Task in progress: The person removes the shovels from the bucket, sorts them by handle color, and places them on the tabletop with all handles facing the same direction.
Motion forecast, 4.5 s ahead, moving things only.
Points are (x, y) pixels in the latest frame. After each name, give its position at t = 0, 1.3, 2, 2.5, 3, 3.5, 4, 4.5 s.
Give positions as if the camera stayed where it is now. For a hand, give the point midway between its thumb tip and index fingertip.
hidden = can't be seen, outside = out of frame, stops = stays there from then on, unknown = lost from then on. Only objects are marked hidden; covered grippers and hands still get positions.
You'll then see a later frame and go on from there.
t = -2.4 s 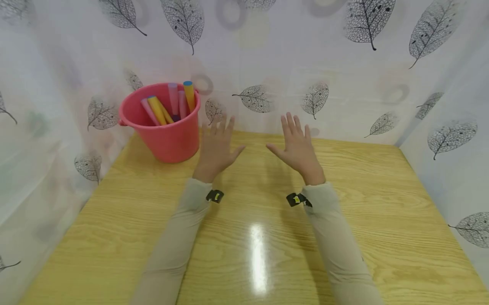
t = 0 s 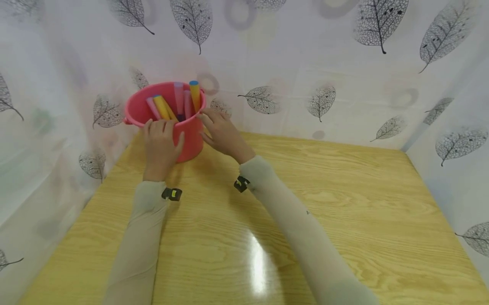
pink plastic bucket: (167, 123) (178, 127) (188, 130) (196, 134) (205, 137) (212, 140) (214, 143) (218, 149)
left hand: (177, 126) (185, 134) (188, 137) (194, 143) (199, 147) (212, 152) (227, 160) (244, 165)
right hand: (197, 123) (199, 127) (204, 134) (213, 140) (219, 146) (230, 149) (243, 149) (253, 142)

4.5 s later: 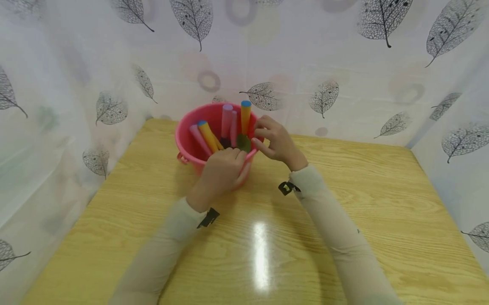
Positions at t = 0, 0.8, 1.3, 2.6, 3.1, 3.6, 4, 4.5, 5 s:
left hand: (245, 162) (229, 145) (187, 121) stops
right hand: (253, 140) (257, 135) (261, 134) (261, 134) (261, 135) (261, 134) (258, 127) (248, 121) (230, 123)

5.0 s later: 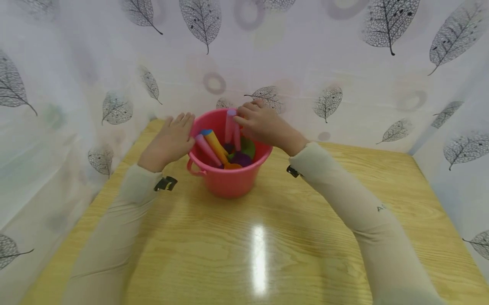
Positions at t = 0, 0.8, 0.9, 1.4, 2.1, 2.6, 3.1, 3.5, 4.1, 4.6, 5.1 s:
yellow shovel with yellow handle: (222, 154) (222, 154) (222, 154) (221, 154) (227, 153) (229, 153) (234, 156) (237, 154) (239, 147) (238, 142) (236, 138)
right hand: (236, 125) (213, 141) (213, 140) (211, 138) (223, 139) (222, 144) (228, 154) (232, 148) (238, 137) (244, 132) (253, 127)

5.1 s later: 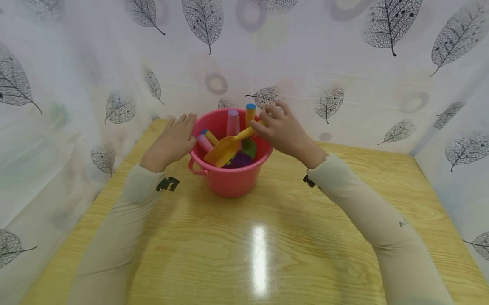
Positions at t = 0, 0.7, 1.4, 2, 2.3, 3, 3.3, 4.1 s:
yellow shovel with yellow handle: (238, 138) (246, 134) (262, 121) (295, 112) (309, 116) (315, 132) (314, 138) (315, 146)
right hand: (254, 127) (270, 127) (285, 123) (316, 115) (329, 119) (331, 136) (328, 141) (330, 150)

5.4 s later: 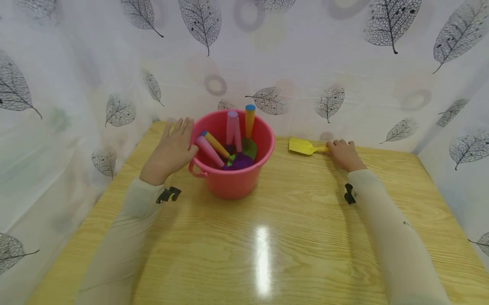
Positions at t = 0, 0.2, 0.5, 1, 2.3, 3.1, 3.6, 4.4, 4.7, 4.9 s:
yellow shovel with yellow handle: (315, 149) (314, 149) (314, 149) (315, 149) (336, 151) stops
right hand: (328, 151) (328, 151) (328, 151) (327, 148) (318, 119) (267, 115) (252, 119) (246, 125) (243, 124) (240, 121)

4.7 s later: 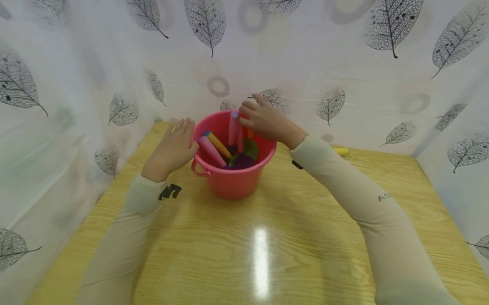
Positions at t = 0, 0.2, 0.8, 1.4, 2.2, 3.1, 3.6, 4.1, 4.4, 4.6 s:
purple shovel with pink handle: (233, 136) (233, 136) (233, 136) (233, 136) (231, 139) (231, 128) (234, 123) (238, 119) (240, 118) (241, 116)
right hand: (246, 124) (243, 122) (232, 122) (223, 124) (230, 134) (230, 118) (240, 111) (249, 105) (252, 106) (255, 104)

